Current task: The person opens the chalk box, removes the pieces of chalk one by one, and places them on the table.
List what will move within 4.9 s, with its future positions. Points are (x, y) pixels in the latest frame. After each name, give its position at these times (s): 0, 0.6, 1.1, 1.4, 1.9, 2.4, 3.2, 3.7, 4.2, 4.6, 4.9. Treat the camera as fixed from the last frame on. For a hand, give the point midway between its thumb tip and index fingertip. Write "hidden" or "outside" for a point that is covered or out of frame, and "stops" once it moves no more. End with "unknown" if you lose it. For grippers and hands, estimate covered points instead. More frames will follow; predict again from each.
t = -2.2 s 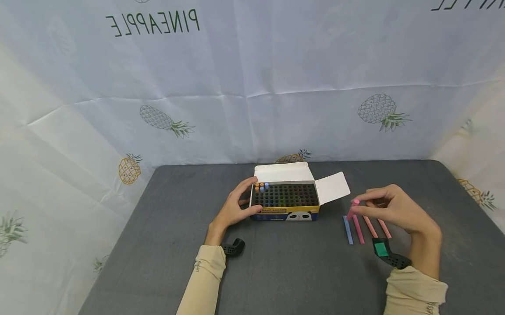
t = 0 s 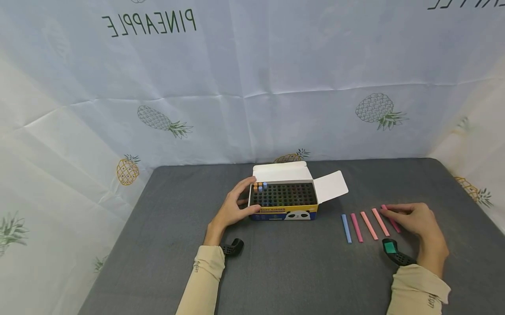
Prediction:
right hand: (391, 210) (390, 211) (390, 206) (386, 199) (388, 185) (358, 175) (314, 176) (284, 180) (265, 181) (264, 184) (264, 185)

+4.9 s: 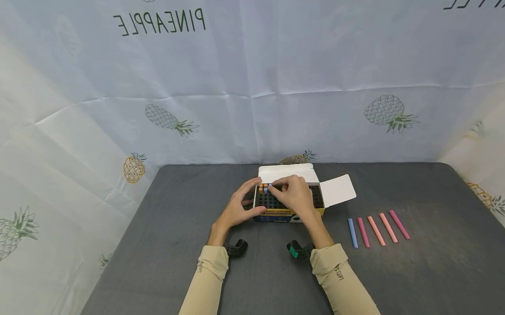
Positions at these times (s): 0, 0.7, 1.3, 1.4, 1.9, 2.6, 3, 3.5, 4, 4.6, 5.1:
blue chalk stick: (271, 186) (270, 185) (270, 181) (270, 181) (271, 180) (278, 189) (282, 194) (292, 204) (301, 209) (324, 208) (341, 206)
right hand: (270, 187) (270, 185) (268, 182) (268, 183) (270, 179) (276, 190) (281, 197) (292, 206) (303, 213) (328, 210) (347, 210)

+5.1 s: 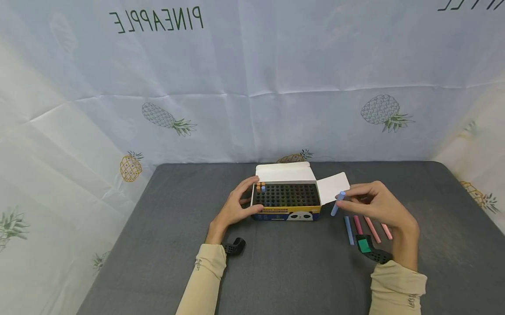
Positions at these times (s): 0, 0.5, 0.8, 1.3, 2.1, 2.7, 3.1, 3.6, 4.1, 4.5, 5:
blue chalk stick: (338, 204) (353, 204) (362, 204) (373, 203) (396, 210) (407, 219) (402, 218) (403, 222) stops
right hand: (343, 208) (361, 209) (369, 206) (378, 205) (403, 210) (414, 214) (405, 212) (408, 217) (414, 209) (408, 182) (380, 168)

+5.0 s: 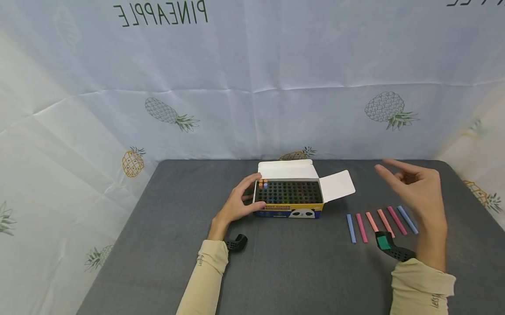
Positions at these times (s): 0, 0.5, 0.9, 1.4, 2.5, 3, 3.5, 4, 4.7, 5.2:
blue chalk stick: (265, 186) (265, 186) (265, 186) (265, 186) (265, 186) (264, 179) (264, 180) (265, 179) (274, 188) (286, 199)
right hand: (384, 166) (347, 161) (308, 167) (277, 177) (264, 187) (263, 178) (263, 183) (263, 180) (273, 189) (286, 203)

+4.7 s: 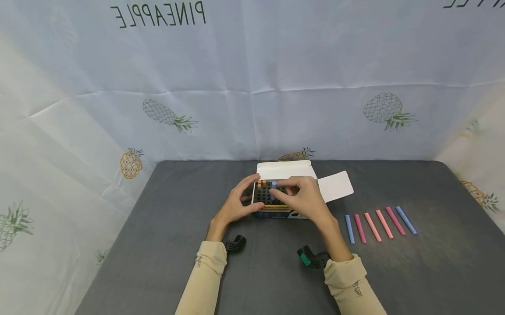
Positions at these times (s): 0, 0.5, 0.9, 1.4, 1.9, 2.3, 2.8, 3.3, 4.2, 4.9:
blue chalk stick: (273, 189) (285, 200) (299, 203) (325, 203) (350, 201) (376, 200) (410, 210) (426, 220) (414, 215) (414, 216)
right hand: (272, 191) (285, 204) (299, 207) (329, 208) (355, 206) (380, 204) (416, 210) (438, 217) (423, 213) (423, 212)

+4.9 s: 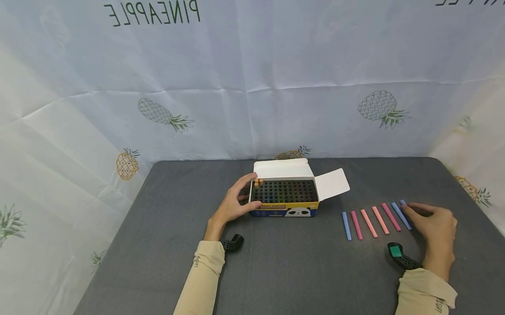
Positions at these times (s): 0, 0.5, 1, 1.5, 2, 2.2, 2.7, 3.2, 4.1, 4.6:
right hand: (418, 208) (414, 195) (398, 176) (366, 167) (347, 166) (334, 167) (289, 174) (265, 178) (260, 183) (260, 182)

